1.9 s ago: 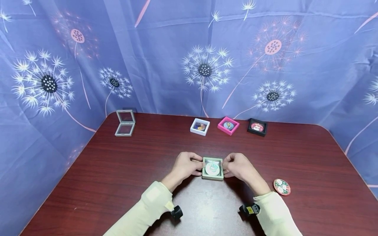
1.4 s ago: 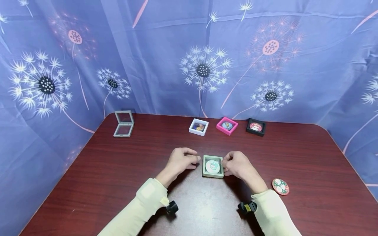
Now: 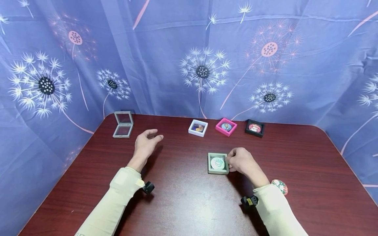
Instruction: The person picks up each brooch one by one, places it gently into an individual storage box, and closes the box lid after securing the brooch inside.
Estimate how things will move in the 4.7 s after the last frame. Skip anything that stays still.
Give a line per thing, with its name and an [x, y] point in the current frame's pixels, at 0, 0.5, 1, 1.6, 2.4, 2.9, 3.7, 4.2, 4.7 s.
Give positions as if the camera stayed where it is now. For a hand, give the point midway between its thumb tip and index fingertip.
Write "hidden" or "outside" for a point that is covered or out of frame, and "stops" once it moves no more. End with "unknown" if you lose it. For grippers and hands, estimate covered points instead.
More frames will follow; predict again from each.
light green storage box with brooch: [218, 163] [221, 161] [225, 159] [229, 158] [234, 155] [237, 153] [241, 150] [244, 148] [245, 147]
left hand: [161, 133] [151, 129] [140, 125] [129, 122] [119, 119] [115, 117] stops
right hand: [230, 160] [233, 158] [237, 157] [241, 155] [247, 154] [250, 152] [253, 150] [256, 148] [258, 147]

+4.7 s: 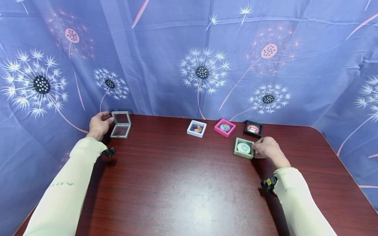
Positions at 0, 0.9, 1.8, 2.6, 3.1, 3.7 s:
left hand: [112, 115] [116, 115] [118, 115] [119, 117] [120, 117] [123, 118]

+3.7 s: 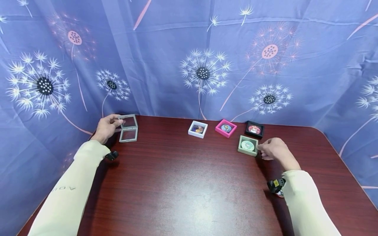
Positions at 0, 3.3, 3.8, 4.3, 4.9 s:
gray hinged storage box: [129, 128] [145, 138] [150, 141] [154, 142] [158, 145]
left hand: [124, 119] [142, 128] [146, 131] [150, 132] [154, 134]

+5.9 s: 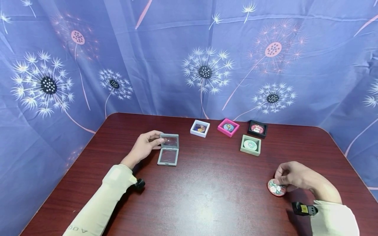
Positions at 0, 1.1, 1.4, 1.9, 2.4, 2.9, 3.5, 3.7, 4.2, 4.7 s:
gray hinged storage box: [169, 149] [179, 154] [181, 154] [185, 158] [188, 159] [190, 160] [193, 162] stops
round red floral brooch: [276, 187] [270, 183] [267, 180] [260, 176] [256, 175] [254, 174] [244, 171] [238, 170] [227, 167] [217, 167]
left hand: [166, 138] [176, 143] [177, 144] [182, 146] [185, 148] [187, 149] [189, 151] stops
right hand: [278, 181] [274, 175] [271, 175] [263, 171] [259, 170] [257, 169] [247, 166] [241, 165] [230, 162] [220, 161]

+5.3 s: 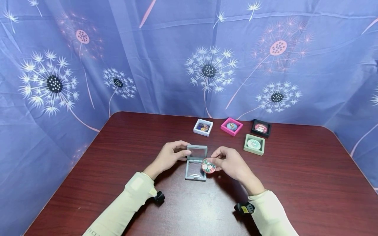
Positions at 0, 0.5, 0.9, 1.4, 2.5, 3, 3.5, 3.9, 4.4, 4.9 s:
round red floral brooch: [209, 166] [201, 166] [198, 167] [197, 168] stops
right hand: [213, 160] [205, 160] [202, 161] [201, 163] [202, 163] [203, 165] [203, 165] [209, 166] stops

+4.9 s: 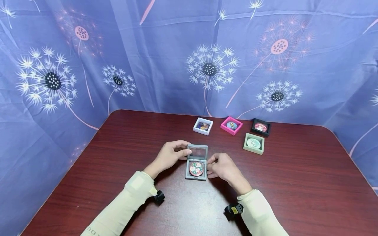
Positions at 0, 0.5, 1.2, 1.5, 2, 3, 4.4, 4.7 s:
left hand: [194, 150] [193, 152] [193, 158] [193, 160] [192, 163] [191, 168] [188, 158] [190, 159]

